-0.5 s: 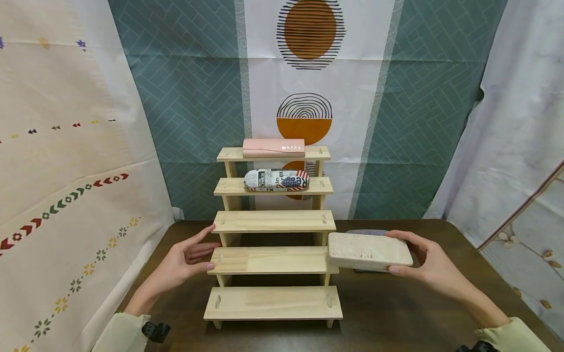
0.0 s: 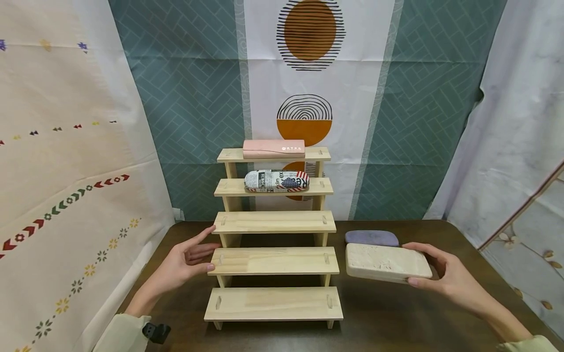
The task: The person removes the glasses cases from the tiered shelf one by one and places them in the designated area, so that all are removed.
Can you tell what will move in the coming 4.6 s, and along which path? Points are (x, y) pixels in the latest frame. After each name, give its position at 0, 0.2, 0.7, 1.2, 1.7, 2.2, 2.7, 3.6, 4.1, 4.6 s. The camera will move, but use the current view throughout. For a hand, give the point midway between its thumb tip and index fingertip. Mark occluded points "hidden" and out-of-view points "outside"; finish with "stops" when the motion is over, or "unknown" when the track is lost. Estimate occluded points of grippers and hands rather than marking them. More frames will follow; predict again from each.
beige glasses case: (388, 263) (394, 269) (402, 281) (399, 287) (395, 286) stops
right hand: (405, 263) (410, 267) (417, 278) (414, 282) (410, 282) (409, 282) (406, 285) (412, 283) stops

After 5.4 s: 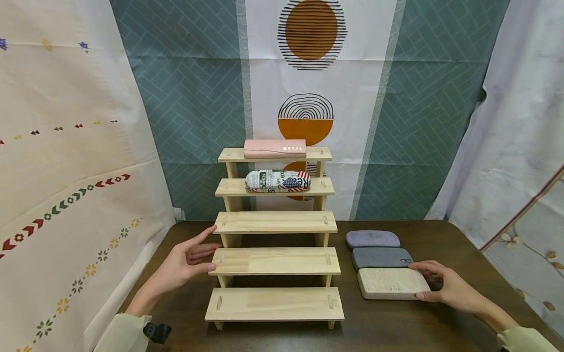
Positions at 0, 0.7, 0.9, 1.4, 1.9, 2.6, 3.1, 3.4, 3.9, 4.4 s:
right hand: (411, 280) (410, 280) (411, 280) (409, 267) (378, 235) (325, 194) (300, 181) (292, 180) (286, 181) (287, 181)

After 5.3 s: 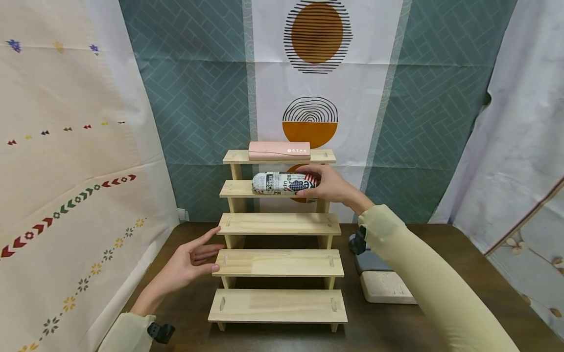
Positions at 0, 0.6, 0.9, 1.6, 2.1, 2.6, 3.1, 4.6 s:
newspaper-print glasses case: (285, 183) (286, 183) (286, 184) (288, 186) (293, 188) (303, 193) (309, 198) (366, 251)
right hand: (294, 183) (295, 183) (295, 184) (297, 183) (304, 186) (312, 190) (321, 196) (380, 252)

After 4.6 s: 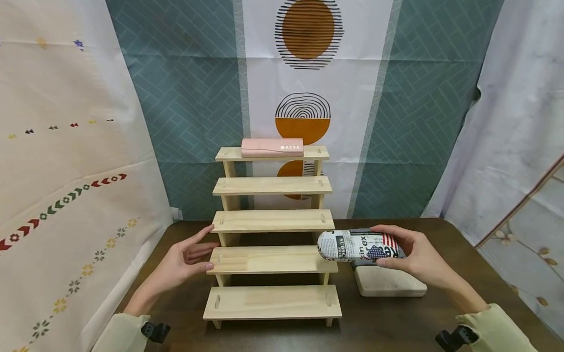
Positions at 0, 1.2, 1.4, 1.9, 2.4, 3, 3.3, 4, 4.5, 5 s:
newspaper-print glasses case: (359, 245) (406, 304) (406, 307) (403, 311) stops
right hand: (373, 246) (420, 302) (420, 306) (417, 308) (416, 308) (414, 310) (415, 311) (422, 312) stops

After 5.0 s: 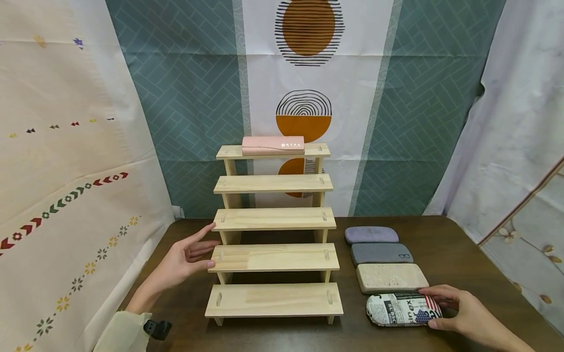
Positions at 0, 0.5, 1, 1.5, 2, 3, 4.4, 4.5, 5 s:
pink glasses case: (273, 146) (273, 146) (273, 146) (273, 146) (273, 146) (273, 145) (280, 147) (281, 147) (293, 149)
right hand: (422, 308) (427, 295) (401, 242) (355, 197) (323, 167) (286, 145) (294, 148) (295, 148) (308, 149)

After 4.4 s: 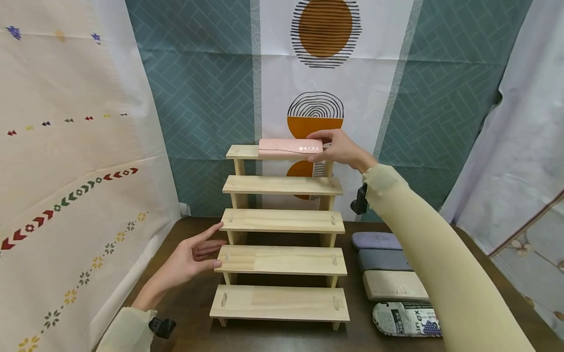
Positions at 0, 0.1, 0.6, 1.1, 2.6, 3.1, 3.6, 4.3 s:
pink glasses case: (291, 149) (292, 149) (305, 151) (332, 159) (401, 214) (422, 230) (439, 245) (465, 264)
right hand: (305, 150) (306, 150) (320, 151) (348, 160) (418, 215) (440, 233) (459, 247) (484, 265)

